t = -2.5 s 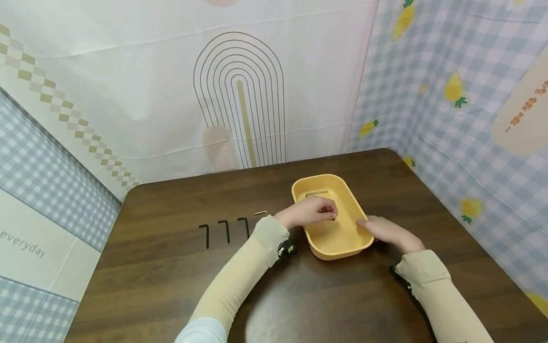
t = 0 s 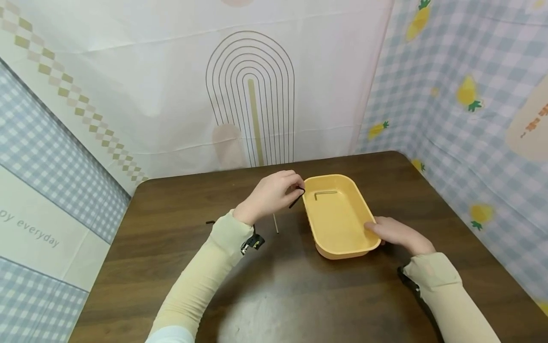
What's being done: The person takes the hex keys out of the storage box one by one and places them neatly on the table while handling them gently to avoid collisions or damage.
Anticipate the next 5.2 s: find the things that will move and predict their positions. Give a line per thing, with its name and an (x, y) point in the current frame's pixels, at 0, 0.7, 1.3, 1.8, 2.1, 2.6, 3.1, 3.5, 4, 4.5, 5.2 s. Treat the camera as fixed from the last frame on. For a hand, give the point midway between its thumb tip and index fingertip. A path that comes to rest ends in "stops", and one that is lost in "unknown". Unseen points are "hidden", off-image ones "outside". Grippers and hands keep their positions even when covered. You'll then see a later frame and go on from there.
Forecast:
black hex key: (297, 198) (301, 210) (302, 215) (299, 219) (296, 218) (295, 217) (293, 215) (294, 214) (293, 215) (293, 215) (295, 209)
yellow plastic storage box: (340, 217) (346, 219) (348, 219) (348, 219) (348, 219) (348, 219) (348, 219) (348, 219) (348, 219) (347, 219) (356, 219)
left hand: (305, 190) (307, 198) (308, 206) (303, 206) (297, 205) (292, 206) (291, 207) (291, 207) (289, 207) (288, 208) (297, 199)
right hand: (366, 228) (373, 227) (374, 227) (374, 228) (374, 228) (374, 228) (374, 227) (374, 228) (374, 227) (374, 228) (382, 225)

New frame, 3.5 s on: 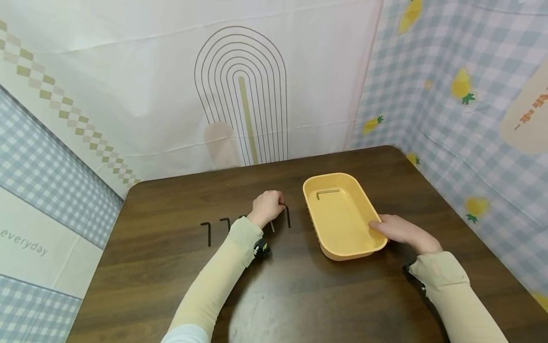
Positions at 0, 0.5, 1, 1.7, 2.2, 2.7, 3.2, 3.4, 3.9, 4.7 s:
gold hex key: (327, 192) (327, 192) (327, 192) (327, 192) (327, 192) (327, 192) (327, 192) (327, 192) (357, 193) (360, 197)
yellow plastic storage box: (343, 216) (344, 217) (343, 217) (351, 216) stops
left hand: (286, 206) (285, 206) (284, 207) (292, 197) (323, 178) (335, 189) (336, 196) stops
right hand: (370, 224) (370, 224) (370, 224) (378, 222) (381, 222) stops

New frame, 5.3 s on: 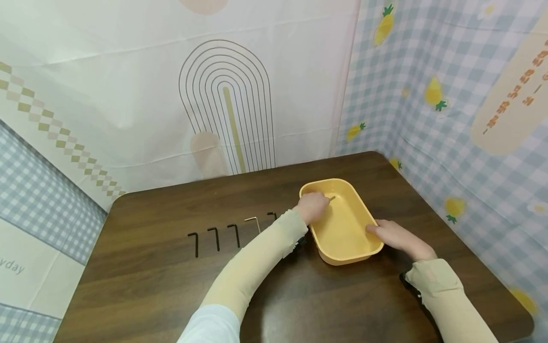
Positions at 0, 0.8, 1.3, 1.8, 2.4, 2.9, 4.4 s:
gold hex key: (331, 199) (333, 203) (333, 202) (333, 209) (332, 218) (319, 200) (293, 211)
left hand: (326, 205) (330, 212) (330, 213) (332, 209) (340, 208) (329, 188) (292, 200)

